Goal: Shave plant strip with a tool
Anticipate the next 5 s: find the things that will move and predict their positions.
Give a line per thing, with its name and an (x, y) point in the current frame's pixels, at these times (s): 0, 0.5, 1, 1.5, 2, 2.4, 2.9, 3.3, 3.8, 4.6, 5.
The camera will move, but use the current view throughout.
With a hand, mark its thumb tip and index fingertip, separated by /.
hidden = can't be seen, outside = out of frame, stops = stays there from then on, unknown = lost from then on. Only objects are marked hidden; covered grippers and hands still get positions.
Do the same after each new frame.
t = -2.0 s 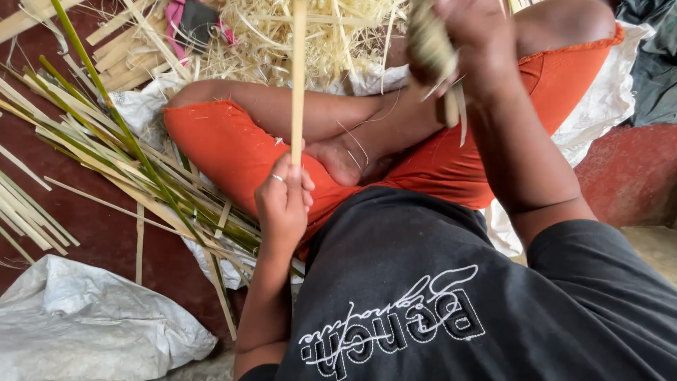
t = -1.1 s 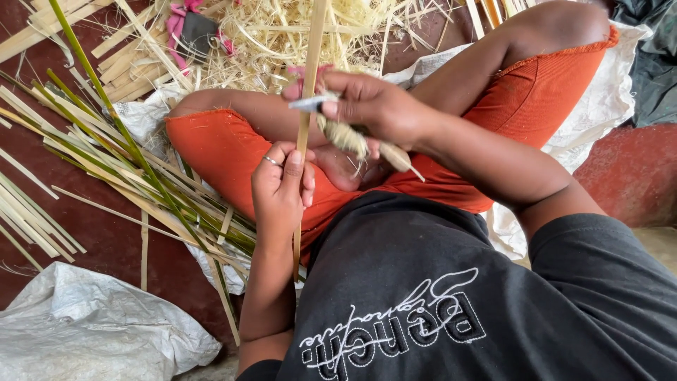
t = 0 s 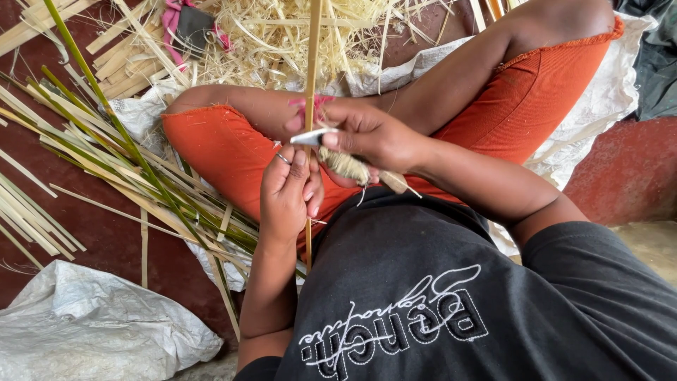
pale flat bamboo strip: (310, 119) (320, 125) (333, 122) (315, 113) (315, 116) (328, 121) (344, 114) (294, 95) (333, 67) (345, 73) (342, 73)
knife with twine-wrapped wooden handle: (347, 165) (362, 134) (385, 105) (352, 156) (353, 157) (375, 118) (407, 73) (399, 58) (357, 115) (377, 105) (361, 140)
left hand: (298, 152)/(317, 168) (306, 173)/(315, 194) (309, 192)/(311, 216) (310, 148)/(327, 145) (309, 158)/(323, 160) (315, 179)/(325, 184) (319, 187)/(324, 194) (283, 156)/(286, 161) (318, 128)/(316, 119) (321, 150)/(327, 157) (314, 154)/(319, 161)
right hand: (329, 120)/(296, 100) (342, 102)/(309, 82) (368, 66)/(332, 41) (333, 126)/(300, 101) (337, 128)/(313, 106) (358, 83)/(321, 61) (398, 29)/(365, 6) (404, 21)/outside (347, 85)/(318, 62) (366, 77)/(340, 56) (348, 113)/(326, 98)

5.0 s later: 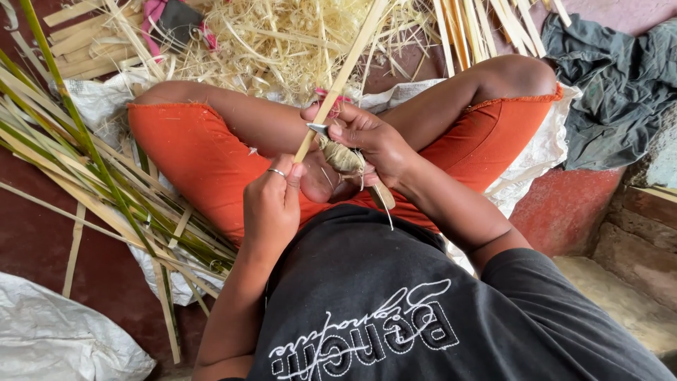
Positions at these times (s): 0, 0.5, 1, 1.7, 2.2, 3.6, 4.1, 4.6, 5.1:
pale flat bamboo strip: (334, 93) (334, 95) (336, 99) (331, 106) (338, 132) (320, 126) (317, 124) stops
knife with twine-wrapped wooden handle: (345, 158) (355, 146) (350, 161) (342, 169) (372, 133) (334, 188) (333, 179) (334, 173) (333, 173)
left hand: (297, 166)/(301, 173) (303, 171)/(305, 168) (299, 178)/(302, 164) (296, 181)/(302, 174) (296, 205)/(301, 200) (306, 175)/(312, 170) (303, 175)/(310, 175) (305, 178)/(306, 167) (299, 170)/(303, 174)
right hand: (337, 131)/(316, 114) (350, 108)/(328, 82) (343, 136)/(322, 116) (331, 140)/(311, 130) (368, 100)/(345, 85) (325, 158)/(308, 159) (319, 142)/(314, 158) (317, 143)/(308, 146) (321, 146)/(303, 142)

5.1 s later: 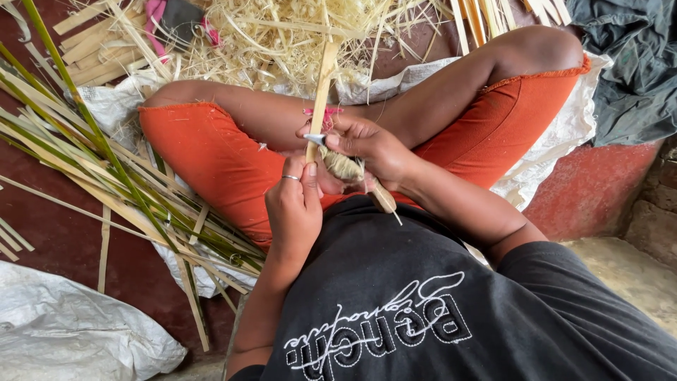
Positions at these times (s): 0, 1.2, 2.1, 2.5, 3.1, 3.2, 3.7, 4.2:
pale flat bamboo strip: (318, 116) (304, 140) (270, 115) (287, 107) (291, 115) (297, 118) (306, 113) (305, 113)
knife with twine-wrapped wooden handle: (343, 166) (365, 151) (363, 117) (326, 149) (326, 155) (333, 147) (336, 163) (331, 158)
left hand: (309, 165)/(313, 169) (298, 182)/(305, 174) (290, 147)/(272, 136) (284, 120)/(303, 136) (286, 145)/(296, 152) (295, 153)/(302, 166) (297, 142)/(311, 163) (297, 141)/(307, 152)
right hand: (329, 139)/(311, 136) (350, 128)/(326, 91) (354, 86)/(336, 62) (306, 116)/(279, 85) (313, 123)/(289, 107) (315, 111)/(297, 100) (324, 137)/(302, 114) (319, 132)/(299, 117)

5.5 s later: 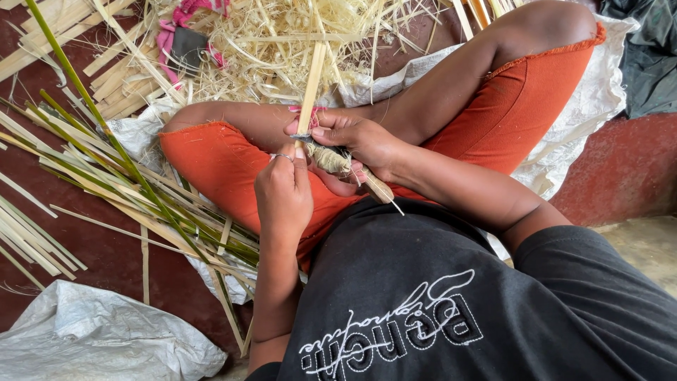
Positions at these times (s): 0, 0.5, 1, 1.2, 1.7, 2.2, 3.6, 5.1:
pale flat bamboo strip: (305, 123) (317, 145) (321, 141) (320, 144) (318, 134) (302, 144) (325, 136) (299, 140)
knife with twine-wrapped wooden handle: (331, 160) (390, 75) (357, 119) (363, 114) (349, 148) (400, 103) (362, 120) (375, 108)
left hand: (296, 151)/(303, 166) (310, 176)/(317, 186) (312, 175)/(315, 186) (311, 178)/(316, 190) (310, 167)/(320, 176) (294, 179)/(302, 188) (319, 168)/(323, 168) (292, 177)/(298, 181)
right hand: (316, 131)/(300, 129) (380, 29)/(356, 16) (342, 92)/(316, 86) (350, 85)/(319, 71) (337, 121)/(313, 106) (384, 68)/(368, 27) (353, 90)/(326, 81) (358, 76)/(338, 38)

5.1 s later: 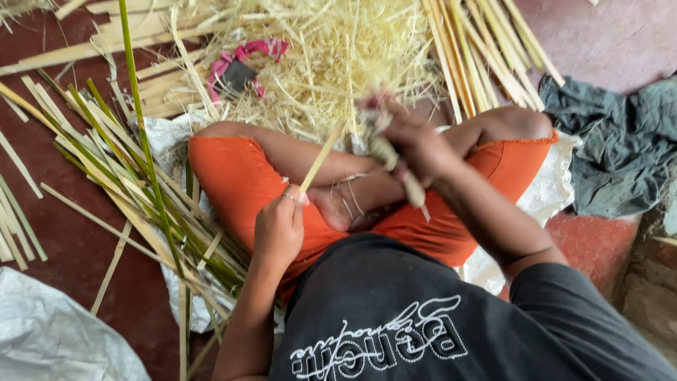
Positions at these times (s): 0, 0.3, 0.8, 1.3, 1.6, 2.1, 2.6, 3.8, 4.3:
pale flat bamboo strip: (315, 169) (319, 169) (235, 217) (339, 115) (290, 88) (310, 86) (325, 94) (342, 110) (344, 130)
knife with twine-wrapped wooden handle: (387, 155) (371, 157) (395, 139) (384, 177) (352, 188) (328, 168) (339, 169) (361, 143) (367, 134)
left hand: (301, 199)/(304, 205) (305, 199)/(307, 203) (327, 181)/(316, 191) (321, 129)/(280, 104) (331, 140)/(331, 132) (306, 153)/(315, 159) (306, 152)/(311, 168) (317, 188)/(321, 200) (318, 207)/(322, 219)
right hand: (380, 127)/(369, 98) (362, 130)/(354, 120) (382, 152)/(373, 123) (377, 158)/(372, 159) (349, 168)/(342, 152) (320, 145)/(297, 122) (329, 148)/(306, 134) (355, 122)/(336, 109) (363, 110)/(350, 104)

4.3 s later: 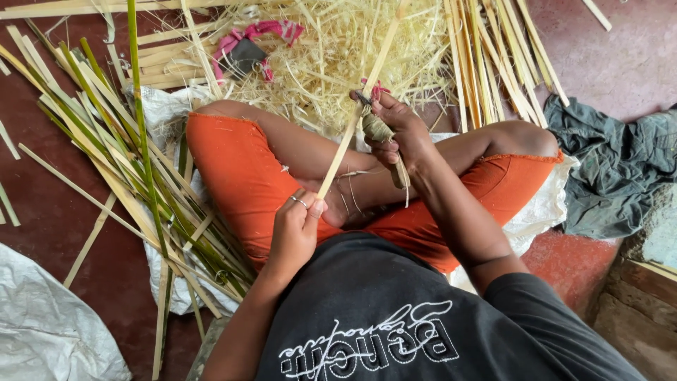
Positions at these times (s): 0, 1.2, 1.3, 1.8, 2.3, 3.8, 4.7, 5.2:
pale flat bamboo strip: (354, 122) (329, 131) (330, 135) (324, 144) (310, 146) (306, 149) (348, 147) (314, 155)
knife with twine-wrapped wooden handle: (378, 129) (351, 176) (350, 178) (334, 194) (342, 172) (449, 123) (361, 197) (528, 122)
left hand: (318, 199)/(321, 211) (310, 175)/(317, 183) (313, 174)/(320, 184) (304, 185)/(312, 194) (298, 189)/(307, 196) (284, 212)/(293, 220) (325, 197)/(326, 208) (289, 227)/(289, 236)
right hand: (376, 103)/(364, 96) (338, 150)/(327, 138) (347, 149)/(335, 145) (321, 163)/(311, 167) (341, 147)/(328, 137) (455, 92)/(454, 114) (351, 174)/(330, 164) (548, 93)/(545, 106)

